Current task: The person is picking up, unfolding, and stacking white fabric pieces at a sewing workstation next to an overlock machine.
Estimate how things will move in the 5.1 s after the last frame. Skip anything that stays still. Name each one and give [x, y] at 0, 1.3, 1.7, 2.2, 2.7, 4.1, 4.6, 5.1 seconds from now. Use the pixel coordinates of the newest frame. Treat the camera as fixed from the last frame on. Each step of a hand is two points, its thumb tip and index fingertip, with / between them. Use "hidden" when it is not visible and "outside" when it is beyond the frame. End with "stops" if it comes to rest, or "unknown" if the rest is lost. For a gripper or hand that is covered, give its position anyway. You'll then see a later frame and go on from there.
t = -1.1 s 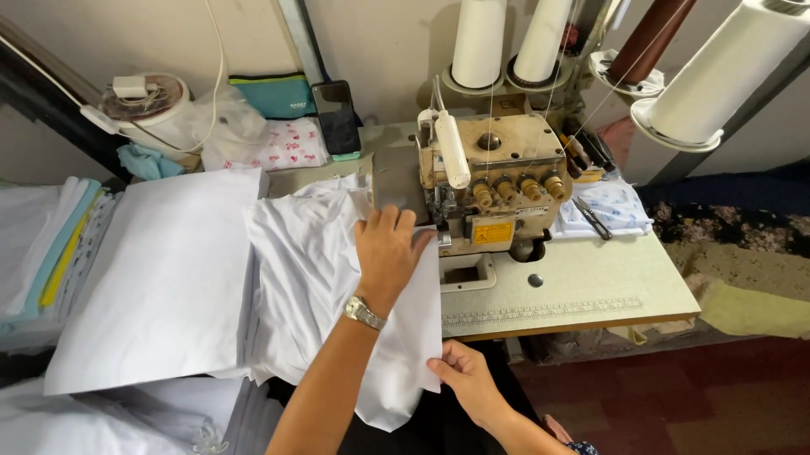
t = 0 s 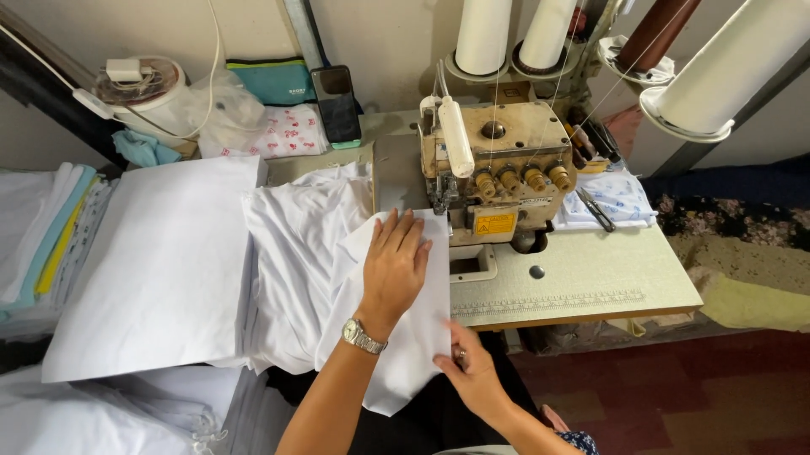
small white fabric piece: [399, 316] [390, 300] [402, 296] [408, 287] [409, 287] [411, 264] [413, 238] [413, 218]
left hand: [425, 244]/[423, 225] [357, 403]/[360, 387] [386, 279]/[391, 273] [411, 241]/[413, 235] [411, 239]/[412, 231] [412, 199]/[402, 203] [409, 213]/[410, 203] [407, 210]/[411, 188]
right hand: [437, 358]/[440, 328] [435, 365]/[427, 361] [434, 370]/[429, 374] [451, 356]/[454, 359] [449, 356]/[451, 357] [448, 318]/[450, 316] [448, 293]/[451, 291] [450, 268]/[453, 267]

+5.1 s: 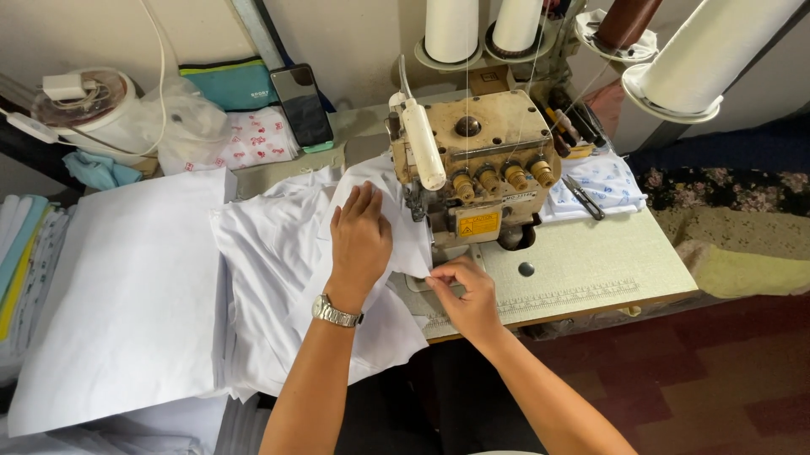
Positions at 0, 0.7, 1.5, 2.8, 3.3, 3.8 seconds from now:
small white fabric piece: [386, 225] [383, 206] [373, 194] [413, 296] [420, 291] [398, 404]
left hand: [380, 216]/[382, 192] [370, 193]/[369, 172] [353, 187]/[348, 175] [390, 319]/[384, 306] [375, 298]/[390, 290] [392, 366]/[432, 330]
right hand: [429, 276]/[431, 274] [426, 241]/[425, 239] [436, 271]/[432, 255] [430, 254]/[427, 262] [447, 258]/[440, 252] [409, 377]/[395, 297]

